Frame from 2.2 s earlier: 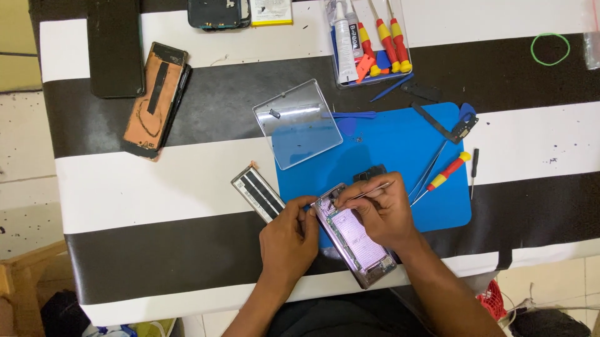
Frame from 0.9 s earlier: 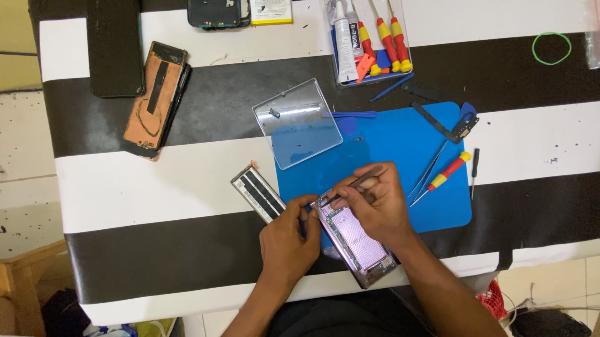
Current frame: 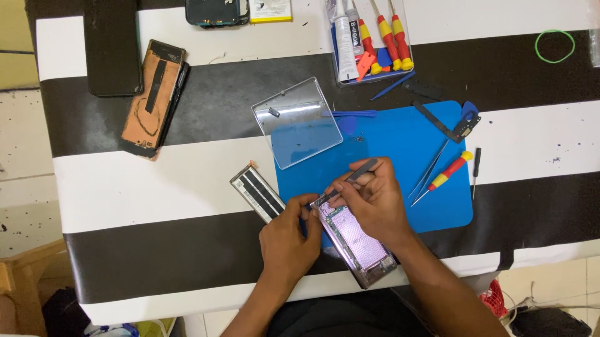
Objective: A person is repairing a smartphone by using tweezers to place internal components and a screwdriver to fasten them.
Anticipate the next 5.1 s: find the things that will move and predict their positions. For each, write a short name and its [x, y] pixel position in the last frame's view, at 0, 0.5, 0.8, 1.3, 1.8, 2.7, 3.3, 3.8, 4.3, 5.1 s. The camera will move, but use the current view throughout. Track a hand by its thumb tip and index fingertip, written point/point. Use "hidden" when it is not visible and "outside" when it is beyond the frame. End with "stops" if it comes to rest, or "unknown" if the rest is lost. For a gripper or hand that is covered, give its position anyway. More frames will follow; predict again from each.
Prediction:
metal tweezers: [346, 182] [346, 182] [346, 181] [346, 181] [357, 180] [413, 159] [414, 118] [394, 117] stops
red and yellow screwdriver: [443, 176] [443, 176] [443, 176] [443, 176] [443, 176] [443, 176] [443, 176] [452, 182] [419, 188] [361, 196]
right hand: [337, 186]/[351, 169] [338, 185]/[352, 169] [337, 184]/[351, 168] [338, 184]/[351, 167] [351, 179]/[366, 163] [399, 159]/[419, 142] [405, 121]/[442, 92] [444, 169]/[476, 161] [421, 191]/[452, 165] [361, 201]/[392, 178]

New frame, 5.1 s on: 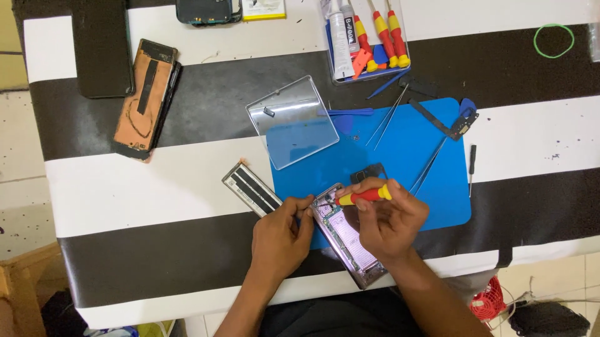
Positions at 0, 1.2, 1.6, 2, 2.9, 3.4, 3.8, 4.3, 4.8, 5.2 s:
red and yellow screwdriver: [356, 198] [349, 202] [357, 200] [356, 204] [360, 202] [362, 203] [361, 202] [345, 223] [329, 229] [334, 210]
right hand: [358, 201]/[388, 178] [348, 199]/[375, 180] [355, 197]/[383, 179] [351, 197]/[377, 180] [348, 196]/[376, 177] [351, 197]/[380, 177] [350, 197]/[377, 176] [333, 219]/[341, 218] [327, 220]/[317, 229] [323, 201]/[326, 187]

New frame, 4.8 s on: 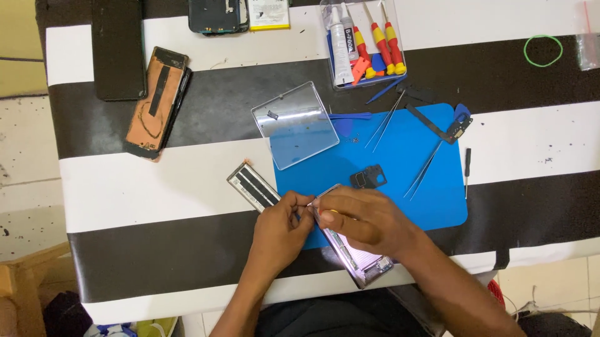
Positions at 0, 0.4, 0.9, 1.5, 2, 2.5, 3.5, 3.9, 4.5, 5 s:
red and yellow screwdriver: [328, 213] [329, 196] [334, 194] [334, 194] [330, 201] [328, 199] [326, 203] [325, 204] [324, 201] [319, 201]
right hand: [327, 216]/[317, 221] [323, 198]/[326, 183] [327, 194]/[330, 179] [329, 194]/[333, 180] [332, 202]/[331, 194] [319, 205]/[325, 197] [315, 215]/[308, 215] [322, 217]/[323, 205] [327, 201]/[322, 198] [319, 206]/[313, 198]

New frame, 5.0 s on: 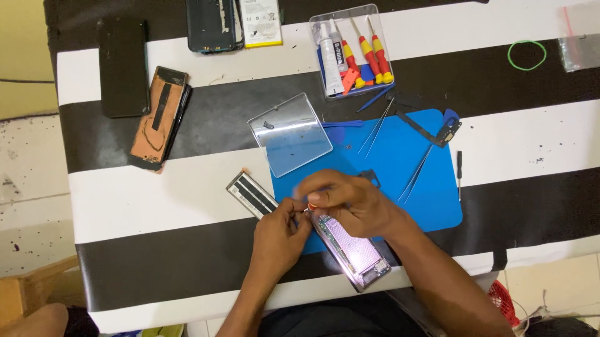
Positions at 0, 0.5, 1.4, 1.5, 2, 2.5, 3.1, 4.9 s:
red and yellow screwdriver: [312, 205] [311, 206] [312, 203] [316, 203] [317, 206] [315, 204] [335, 186] [425, 133]
left hand: [305, 217]/[307, 213] [309, 216]/[306, 214] [305, 219]/[304, 219] [307, 221]/[306, 218] [304, 221]/[305, 217] [305, 221]/[305, 216] [304, 218]/[307, 211] [440, 321]/outside
right hand: [312, 209]/[306, 202] [310, 211]/[304, 208] [310, 206]/[305, 199] [312, 209]/[311, 202] [316, 209]/[317, 204] [312, 209]/[314, 203] [324, 194]/[349, 161] [405, 133]/[453, 109]

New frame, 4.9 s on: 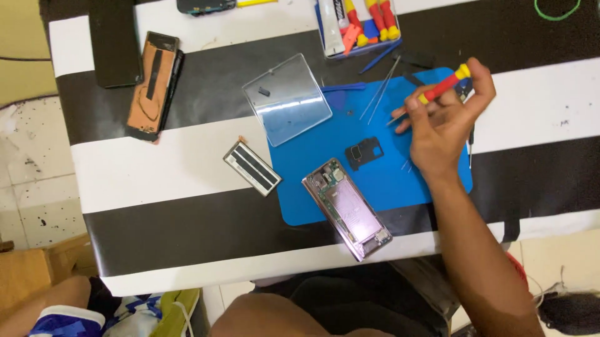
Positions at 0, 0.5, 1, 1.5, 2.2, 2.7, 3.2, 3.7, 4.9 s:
metal tweezers: [382, 89] [382, 89] [382, 89] [382, 89] [382, 89] [382, 89] [382, 89] [382, 89] [410, 68]
red and yellow screwdriver: [433, 94] [426, 96] [424, 100] [411, 117] [400, 116] stops
left hand: [387, 261]/[459, 324] [324, 62]/[387, 144] [183, 45]/[205, 60] [184, 36]/[218, 57] [177, 33]/[222, 56] [178, 35]/[221, 57] [179, 34]/[220, 56] [181, 33]/[220, 56] [190, 35]/[219, 54]
right hand: [410, 94]/[465, 64] [407, 95]/[458, 60] [407, 97]/[462, 59] [395, 119]/[430, 69] unknown

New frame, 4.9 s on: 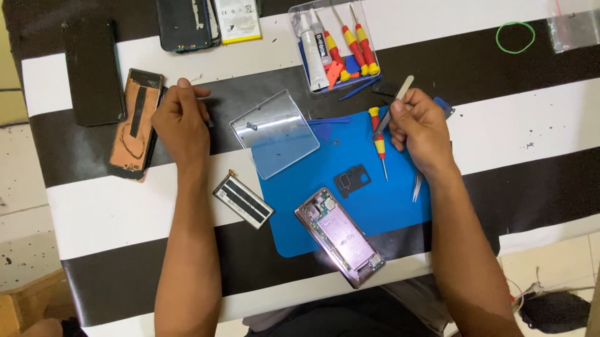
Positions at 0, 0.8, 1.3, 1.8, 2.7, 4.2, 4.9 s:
metal tweezers: [394, 106] [332, 154] [331, 159] [331, 162] [335, 164] [383, 110] [377, 123]
left hand: [179, 78]/[209, 94] [184, 77]/[208, 94] [185, 75]/[210, 93] [188, 76]/[212, 93] [191, 78]/[214, 94] [196, 78]/[218, 95] [196, 78]/[218, 95]
right hand: [396, 102]/[391, 108] [328, 167]/[336, 150] [325, 168]/[333, 155] [325, 170]/[333, 161] [327, 173]/[335, 166] [377, 113]/[389, 99] [361, 127]/[361, 131]

